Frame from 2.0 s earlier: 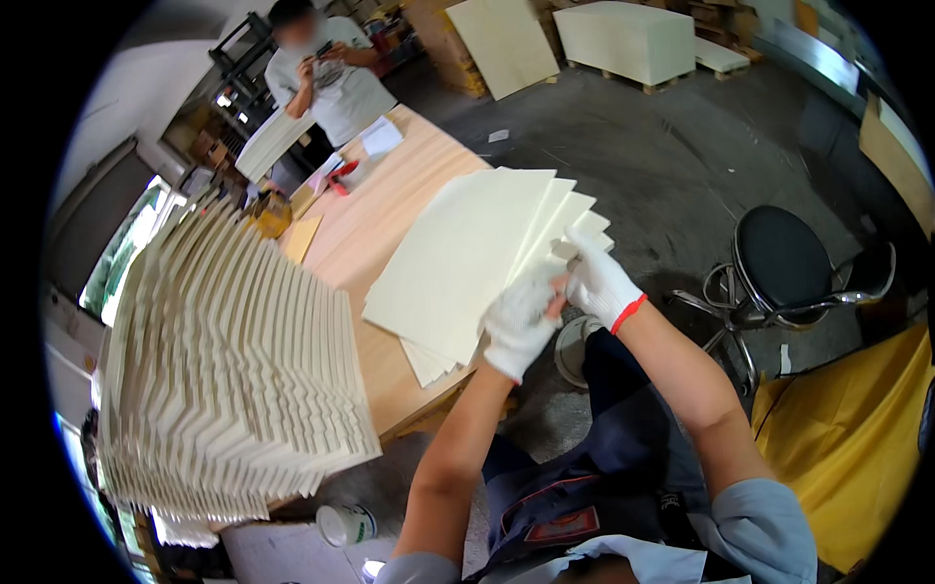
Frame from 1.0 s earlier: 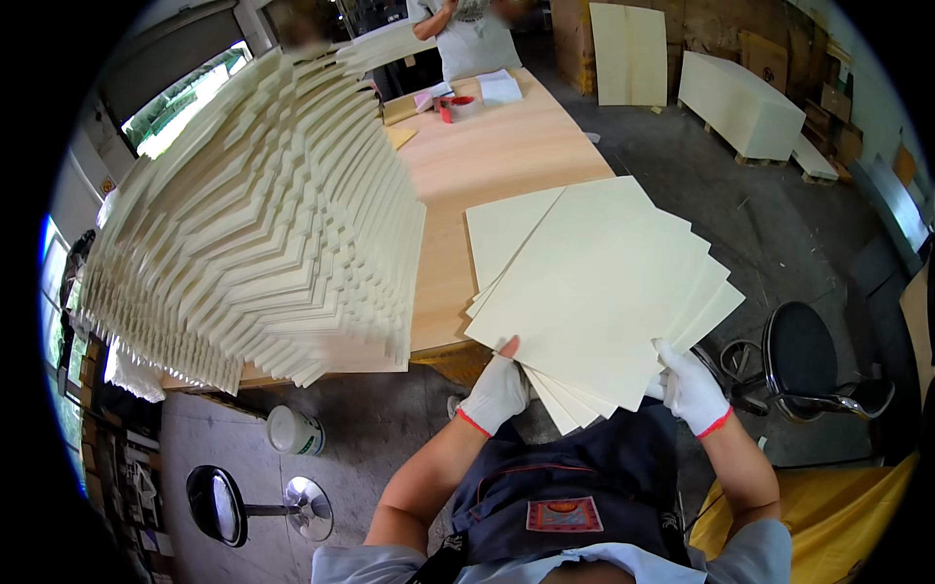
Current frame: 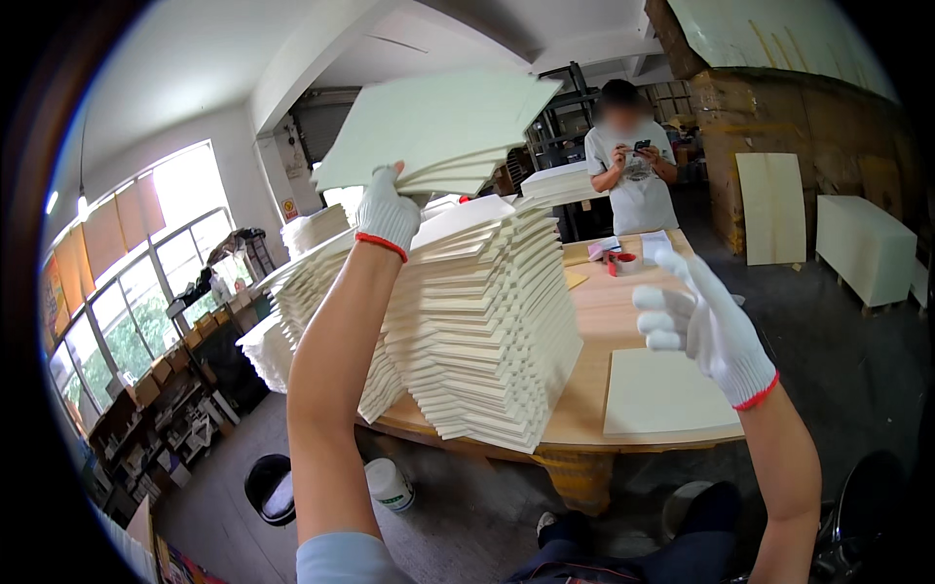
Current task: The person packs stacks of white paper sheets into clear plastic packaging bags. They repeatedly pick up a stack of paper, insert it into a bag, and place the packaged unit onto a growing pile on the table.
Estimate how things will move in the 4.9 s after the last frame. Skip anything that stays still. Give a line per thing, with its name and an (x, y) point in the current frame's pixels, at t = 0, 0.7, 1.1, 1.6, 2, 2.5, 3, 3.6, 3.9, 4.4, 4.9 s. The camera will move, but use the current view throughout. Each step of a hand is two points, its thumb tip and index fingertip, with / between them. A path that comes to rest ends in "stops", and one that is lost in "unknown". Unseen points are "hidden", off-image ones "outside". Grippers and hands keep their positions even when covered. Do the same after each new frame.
fanned bundle of white paper sheets: (431, 128) (458, 208) (526, 208) hidden hidden hidden hidden hidden hidden hidden hidden
left hand: (394, 162)/(398, 161) (405, 206)/(413, 212) (497, 333)/(489, 292) (734, 399)/(743, 395) (742, 408)/(751, 396) (740, 399)/(753, 385) (742, 404)/(750, 393) (742, 410)/(751, 396) (745, 402)/(754, 394) (743, 413)/(751, 398) (739, 415)/(764, 398)
right hand: (695, 252)/(658, 262) (759, 358)/(737, 359) (792, 394)/(787, 406) (761, 403)/(778, 405) (773, 381)/(767, 396) (772, 386)/(768, 400) (773, 386)/(768, 399) (774, 387)/(769, 399) (772, 386)/(768, 399) (773, 388)/(770, 399) (781, 395)/(784, 411)

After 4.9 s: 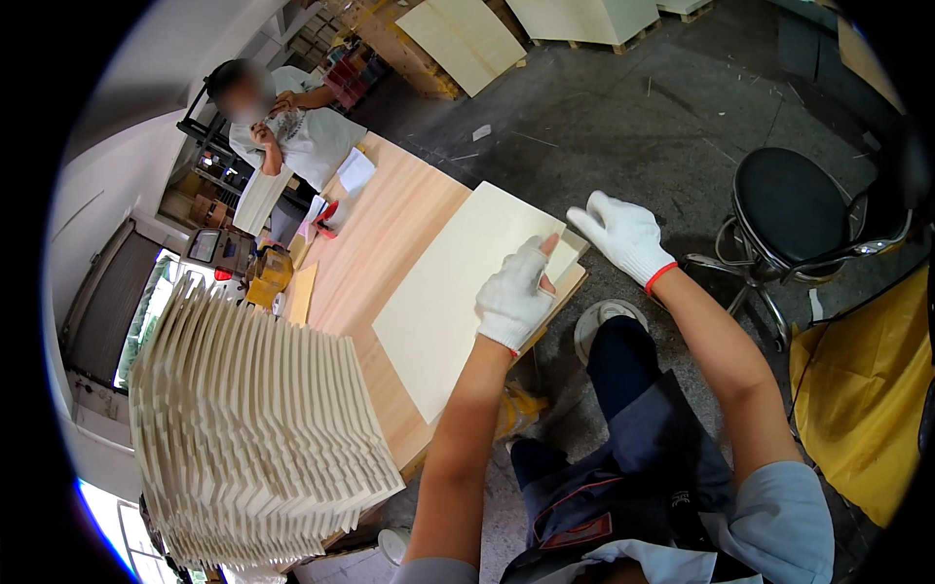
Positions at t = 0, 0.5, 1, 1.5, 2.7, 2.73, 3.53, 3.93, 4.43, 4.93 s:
left hand: (543, 278)/(554, 239) (536, 254)/(537, 227) (543, 271)/(541, 247) (545, 271)/(543, 248) (548, 274)/(544, 254) (549, 274)/(544, 253) (545, 272)/(552, 243) (538, 261)/(539, 242) (538, 274)/(539, 252) (545, 277)/(542, 252)
right hand: (573, 217)/(595, 224) (556, 237)/(569, 228) (558, 219)/(565, 230) (559, 223)/(567, 230) (561, 223)/(570, 233) (561, 223)/(570, 233) (571, 249)/(589, 240) (553, 241)/(564, 235) (558, 226)/(566, 234) (557, 227)/(565, 235)

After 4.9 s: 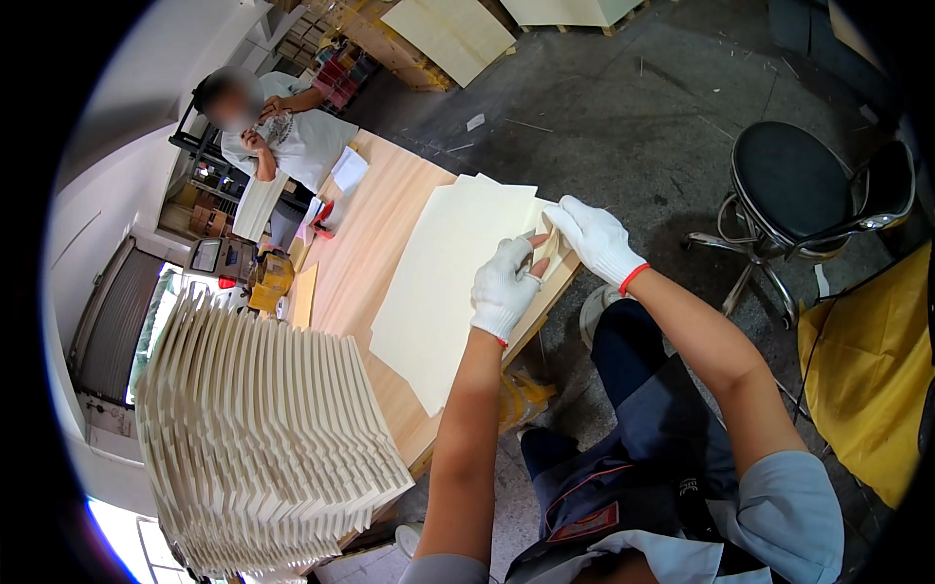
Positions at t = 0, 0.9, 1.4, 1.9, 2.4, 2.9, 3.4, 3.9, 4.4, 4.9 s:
left hand: (542, 265)/(538, 240) (543, 267)/(542, 241) (530, 256)/(542, 243) (545, 266)/(539, 239) (541, 270)/(551, 235) (529, 248)/(530, 225) (534, 260)/(537, 243) (539, 260)/(536, 240) stops
right hand: (551, 213)/(561, 220) (553, 212)/(562, 220) (556, 232)/(569, 223) (557, 215)/(569, 228) (571, 216)/(585, 224) (563, 231)/(582, 236) (551, 217)/(559, 226) stops

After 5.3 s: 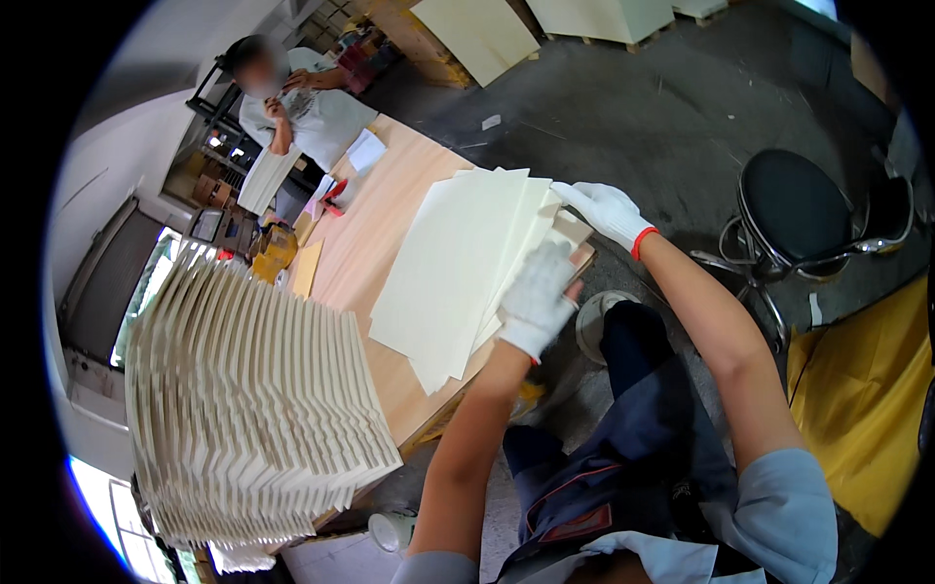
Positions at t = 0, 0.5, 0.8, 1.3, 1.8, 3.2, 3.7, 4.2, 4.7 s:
fanned bundle of white paper sheets: (460, 270) (455, 272) (447, 263) (439, 265) (366, 192) (130, 394) stops
left hand: (575, 288)/(579, 253) (545, 328)/(544, 308) (416, 375)/(433, 350) (414, 314)/(424, 303) (371, 288)/(397, 299) (224, 554)/(244, 549) outside/(186, 573) unknown
right hand: (559, 187)/(572, 199) (510, 229)/(505, 231) (508, 219)/(503, 219) (519, 220)/(514, 223) (484, 174)/(485, 163) (184, 284)/(208, 298) (64, 264)/(86, 287) unknown

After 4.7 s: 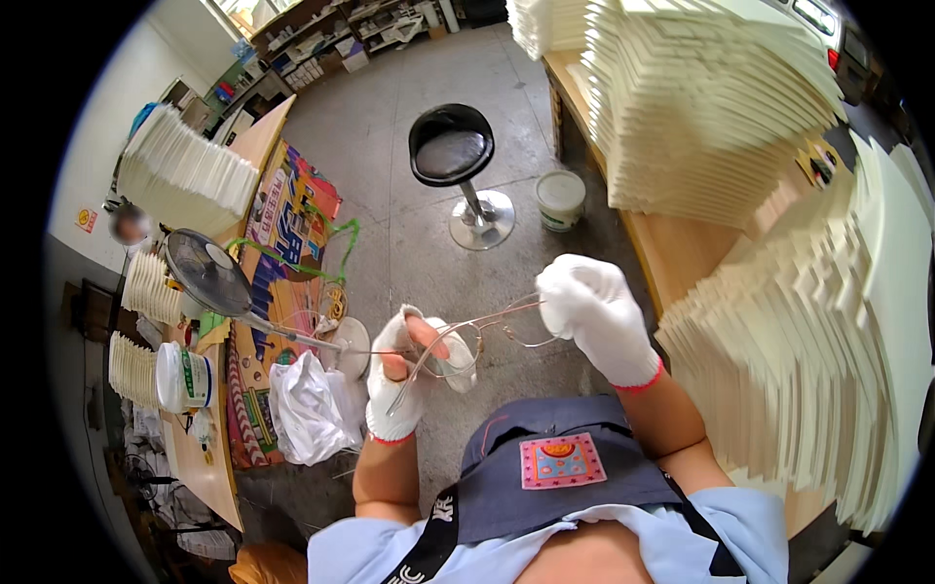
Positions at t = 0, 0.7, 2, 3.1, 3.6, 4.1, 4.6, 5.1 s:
thin-framed eyeglasses: (467, 339) (413, 196) (533, 94) (604, 75) hidden hidden hidden hidden
brown glasses case: hidden hidden outside (673, 57) (598, 6) (600, 20) (597, 34) (704, 84)
left hand: (381, 366)/(437, 353) (414, 192)/(412, 187) outside (609, 72)/(619, 78) (598, 67)/(612, 75) (600, 70)/(610, 72) (599, 51)/(615, 71) (590, 66)/(597, 71)
right hand: (544, 282)/(553, 313) (431, 209)/(422, 196) (537, 97)/(542, 97) (682, 102)/(704, 106) (615, 51)/(629, 58) (602, 62)/(619, 59) (618, 63)/(620, 71) (706, 101)/(701, 106)

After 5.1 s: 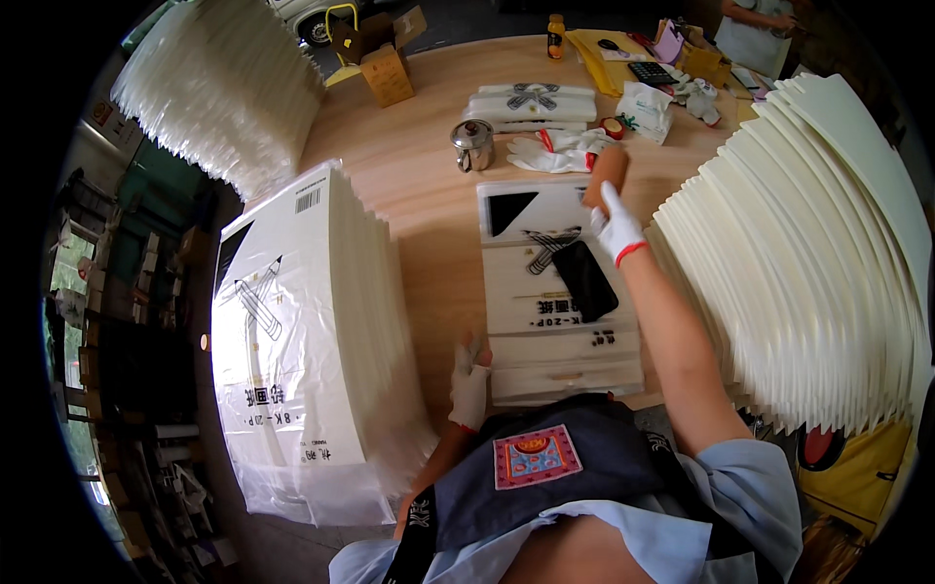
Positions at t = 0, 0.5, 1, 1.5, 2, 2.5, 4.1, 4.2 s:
brown glasses case: (606, 177) (646, 175) stops
black smartphone: (584, 280) (584, 280) (552, 278) (550, 279) (559, 286) (558, 286) (601, 159) (598, 156)
stack of printed clear plastic bags: (555, 289) (553, 288) (531, 292) stops
left hand: (487, 355)/(469, 337) (510, 373)/(491, 347) (498, 374)/(480, 344) (499, 374)/(480, 343) (541, 364)/(536, 332) (554, 317)/(536, 300) (526, 392)/(516, 369) (526, 390)/(517, 367)
right hand: (611, 186)/(601, 196) (592, 245)/(608, 226) (544, 288)/(559, 252) (546, 307)/(565, 257) (581, 301)/(605, 275) (588, 295)/(596, 284) (608, 171)/(613, 178) (609, 166)/(613, 173)

